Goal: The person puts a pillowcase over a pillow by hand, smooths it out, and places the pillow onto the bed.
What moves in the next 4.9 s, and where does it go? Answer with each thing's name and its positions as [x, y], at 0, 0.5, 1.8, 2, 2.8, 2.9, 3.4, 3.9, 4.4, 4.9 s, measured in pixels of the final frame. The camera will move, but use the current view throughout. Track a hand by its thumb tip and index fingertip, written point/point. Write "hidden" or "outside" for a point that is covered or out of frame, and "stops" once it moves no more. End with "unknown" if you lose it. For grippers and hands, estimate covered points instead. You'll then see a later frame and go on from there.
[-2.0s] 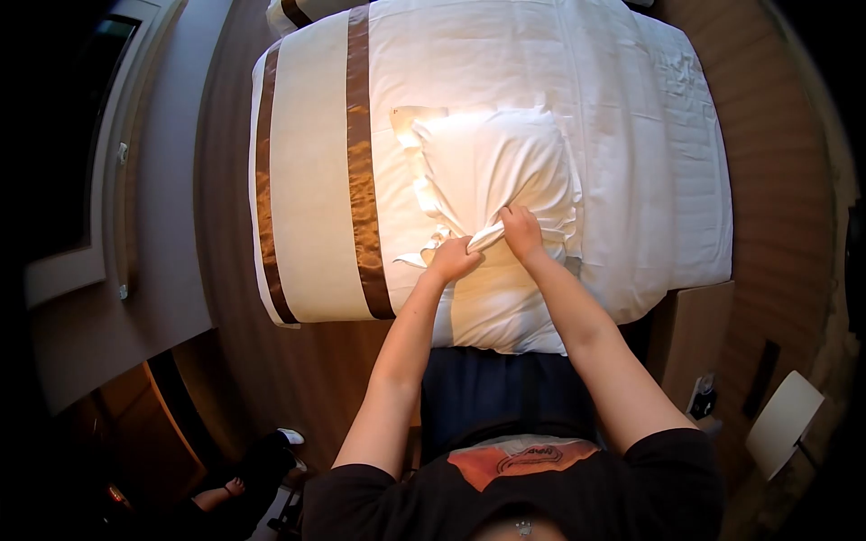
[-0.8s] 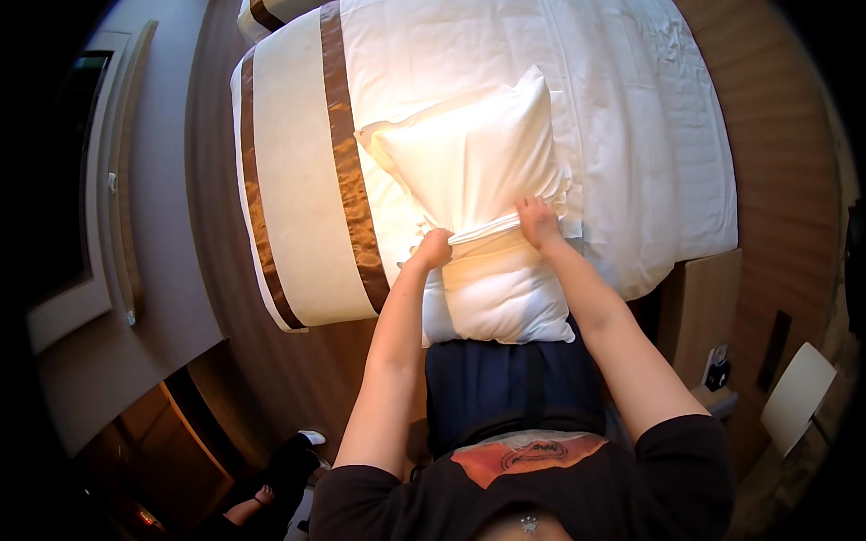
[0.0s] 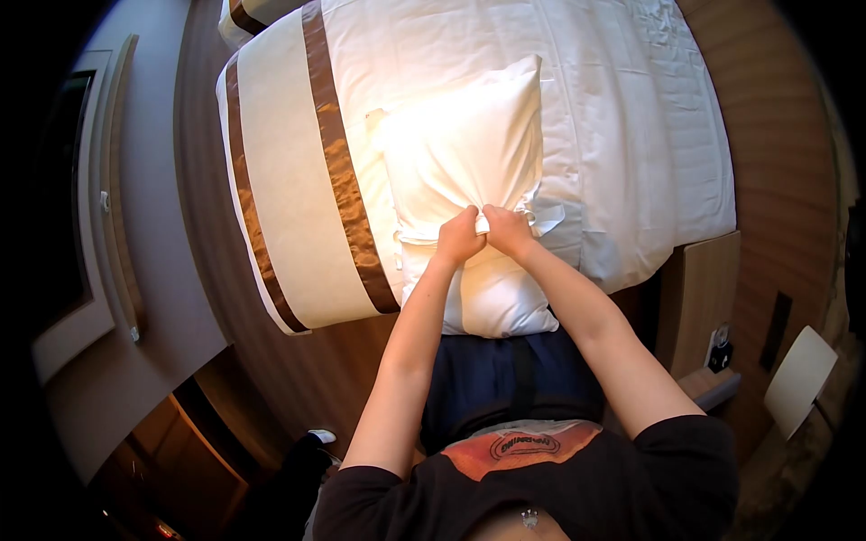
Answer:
white pillowcase: [467, 151] [465, 165] [421, 135] [425, 168] [423, 174] [425, 174] [425, 185] [430, 201] [437, 197] [429, 183]
white pillow: [476, 206] [470, 208] [471, 239] [462, 231] [459, 233] [458, 234] [453, 234] [454, 240] [455, 231] [456, 240]
left hand: [483, 228]/[477, 221] [493, 256]/[480, 254] [409, 226]/[413, 213] [402, 250]/[422, 249] [427, 239]/[425, 218] [423, 238]/[423, 227] [446, 273]/[432, 257] [423, 285]/[425, 274] [444, 306]/[446, 294] [406, 270]/[404, 260]
right hand: [491, 220]/[490, 217] [531, 207]/[536, 192] [360, 225]/[373, 216] [404, 258]/[410, 243] [501, 211]/[492, 188] [497, 201]/[488, 183] [504, 233]/[499, 233] [502, 259]/[499, 256] [524, 232]/[534, 218] [501, 218]/[502, 214]

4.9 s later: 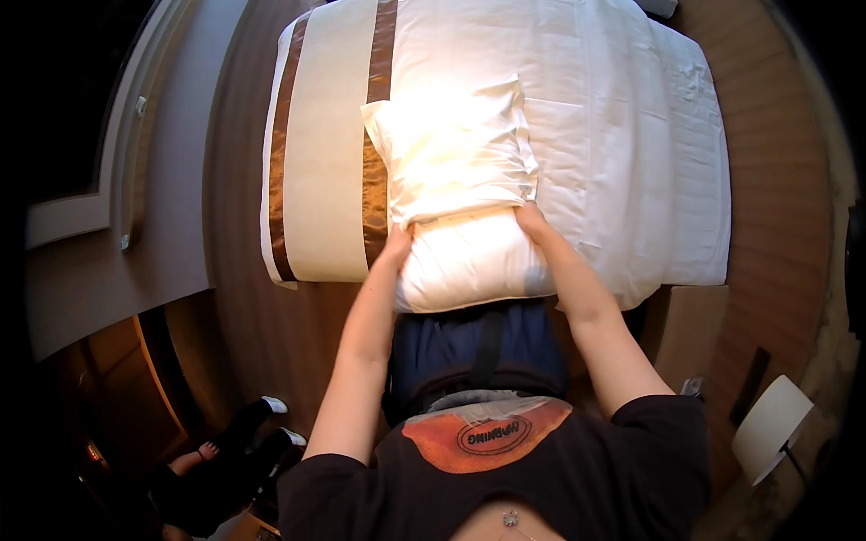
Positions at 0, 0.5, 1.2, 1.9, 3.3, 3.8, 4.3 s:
white pillowcase: [456, 153] [447, 161] [456, 146] [447, 154] [431, 171] [428, 177] [451, 160]
white pillow: [467, 210] [458, 219] [461, 210] [462, 211] [439, 218] [441, 224] [461, 214]
left hand: [415, 223]/[415, 216] [392, 230]/[388, 218] [494, 220]/[484, 207] [411, 206]/[414, 196] [393, 237]/[390, 224] [379, 263]/[380, 259] [411, 217]/[410, 200]
right hand: [511, 199]/[512, 199] [515, 210]/[528, 206] [517, 191]/[525, 180] [517, 218]/[509, 200] [423, 239]/[420, 236] [488, 206]/[485, 203] [538, 208]/[543, 203]

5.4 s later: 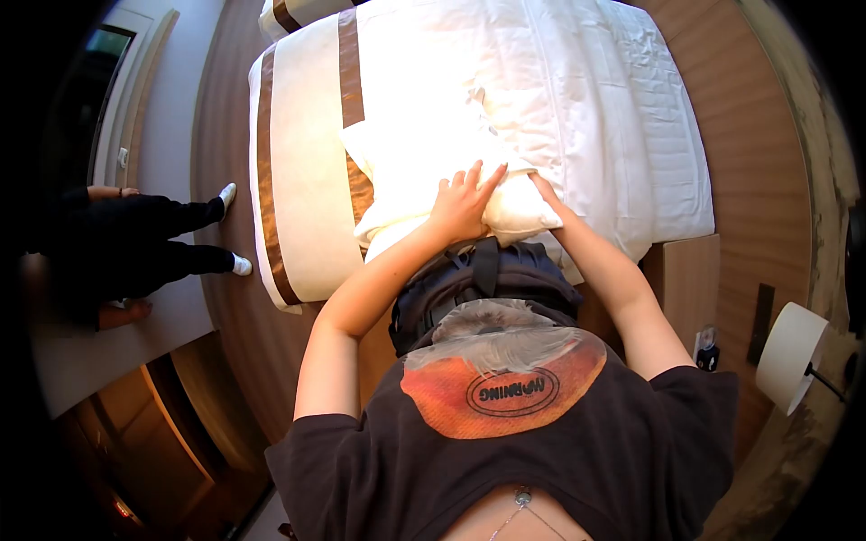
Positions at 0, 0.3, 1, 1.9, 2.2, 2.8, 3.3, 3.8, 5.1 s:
white pillowcase: [426, 156] [415, 127] [500, 202] [440, 133] [442, 131] [431, 135] [435, 151] [450, 152] [453, 148]
white pillow: [440, 183] [449, 176] [458, 229] [449, 189] [452, 189] [444, 187] [445, 196] [461, 188] [461, 172]
left hand: [486, 220]/[498, 163] [453, 138]/[455, 126] [415, 253]/[413, 231] [411, 171]/[405, 168] [412, 166]/[410, 160] [394, 186]/[391, 182] [377, 215]/[381, 210] [492, 192]/[486, 190] [520, 209]/[534, 156]
right hand: [522, 167]/[504, 175] [499, 86]/[480, 91] [382, 201]/[373, 192] [489, 173]/[492, 174] [481, 161]/[478, 161] [500, 158]/[502, 154] [523, 177]/[522, 173] [513, 188]/[515, 184] [532, 169]/[532, 175]

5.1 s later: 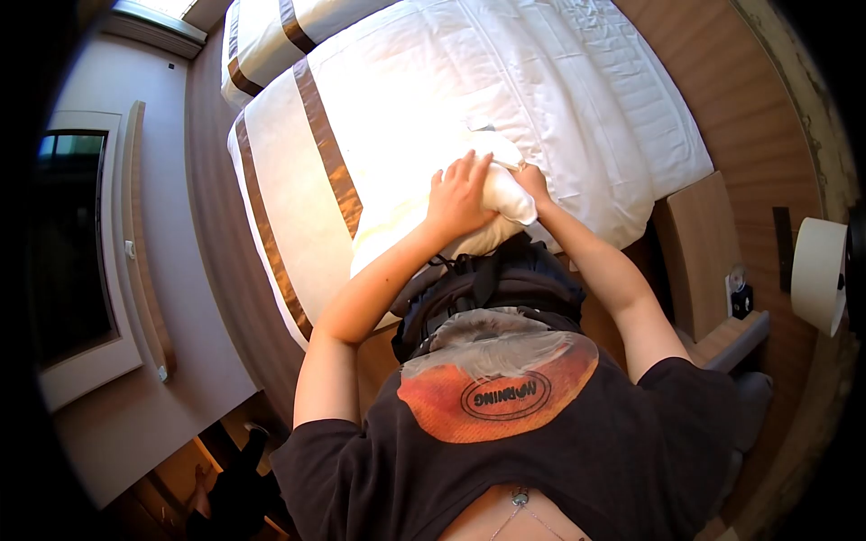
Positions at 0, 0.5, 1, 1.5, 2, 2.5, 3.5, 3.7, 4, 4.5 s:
white pillowcase: [417, 169] [437, 167] [407, 170] [393, 194] [399, 199] [412, 180] [430, 209] [430, 213] [427, 199] [425, 203]
white pillow: [430, 189] [457, 197] [421, 197] [403, 215] [407, 212] [423, 196] [437, 217] [436, 219] [431, 205] [426, 207]
left hand: [493, 208]/[488, 154] [504, 181]/[496, 156] [378, 232]/[376, 228] [376, 271]/[372, 267] [394, 298]/[381, 257] [365, 222]/[353, 218] [461, 239]/[446, 250] [462, 257]/[456, 246] [428, 223]/[422, 221] [495, 233]/[482, 226]
right hand: [500, 165]/[503, 170] [552, 159]/[561, 151] [427, 194]/[425, 188] [417, 236]/[418, 225] [473, 241]/[442, 218] [456, 182]/[449, 171] [440, 208]/[436, 197] [456, 214]/[440, 202] [513, 200]/[484, 173] [466, 191]/[463, 168]

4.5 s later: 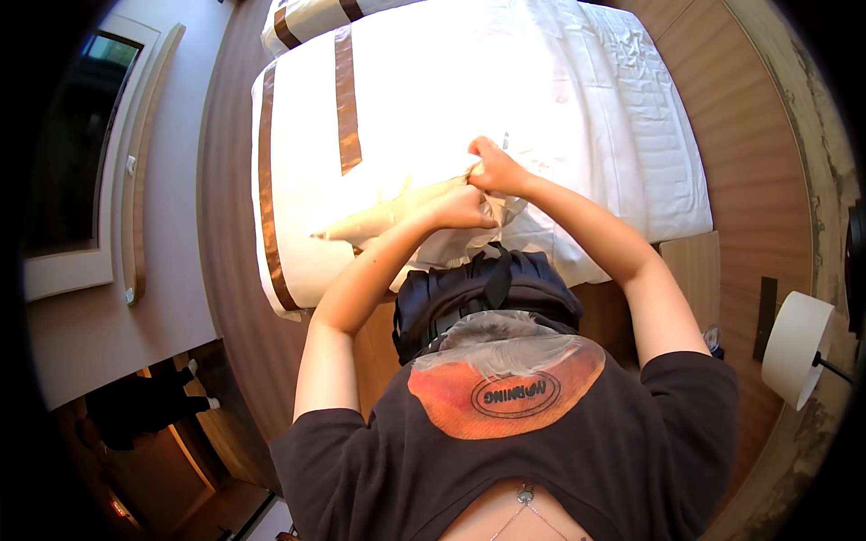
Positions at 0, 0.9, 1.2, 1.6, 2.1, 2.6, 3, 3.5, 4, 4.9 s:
white pillowcase: [426, 176] [428, 178] [427, 181] [426, 181] [423, 174] [414, 158] [412, 163] [411, 173] [411, 176] [427, 190]
white pillow: [426, 180] [428, 180] [427, 184] [426, 184] [423, 177] [415, 160] [413, 165] [411, 174] [412, 177] [427, 190]
left hand: [486, 220]/[476, 212] [453, 196]/[453, 192] [453, 206]/[449, 206] [466, 198]/[453, 209] [385, 215]/[383, 213] [336, 181]/[296, 168] [353, 190]/[342, 167] [378, 230]/[388, 228] [356, 215]/[354, 215] [419, 209]/[410, 217]
right hand: [468, 176]/[471, 154] [466, 215]/[463, 202] [463, 208]/[467, 207] [473, 181]/[468, 190] [485, 156]/[494, 167] [476, 152]/[478, 162] [467, 142]/[468, 135] [455, 182]/[449, 185] [453, 188]/[456, 194] [472, 189]/[488, 198]

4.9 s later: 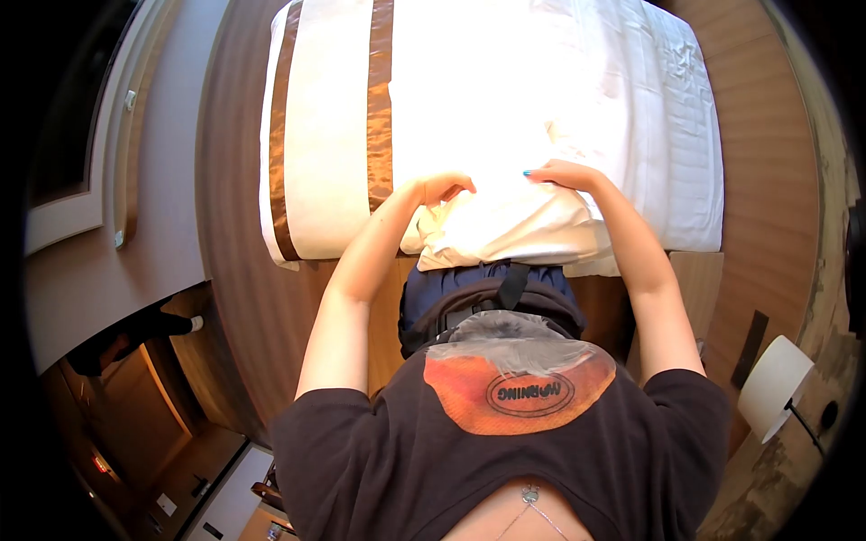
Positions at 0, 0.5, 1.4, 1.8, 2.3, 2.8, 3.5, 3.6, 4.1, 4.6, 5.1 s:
white pillowcase: [480, 169] [471, 167] [471, 172] [467, 173] [464, 177] [462, 178] [464, 182] [465, 182] [466, 174] [467, 175] [474, 168]
white pillow: [480, 169] [471, 167] [471, 172] [467, 173] [464, 177] [462, 178] [464, 182] [465, 182] [466, 174] [467, 175] [474, 168]
left hand: [468, 188]/[457, 194] [462, 163]/[452, 188] [420, 207]/[427, 210] [437, 197]/[438, 204] [424, 204]/[421, 215] [425, 222]/[418, 210] [469, 234]/[473, 228] [473, 237]/[481, 231] [484, 206]/[477, 190] [446, 228]/[443, 206] [507, 222]/[488, 198]
right hand: [530, 179]/[542, 191] [478, 158]/[481, 168] [530, 186]/[540, 201] [463, 189]/[461, 183] [454, 188]/[444, 183] [492, 203]/[493, 195] [501, 211]/[499, 202] [500, 193]/[501, 187] [476, 193]/[486, 186] [540, 206]/[536, 199] [574, 206]/[571, 199]

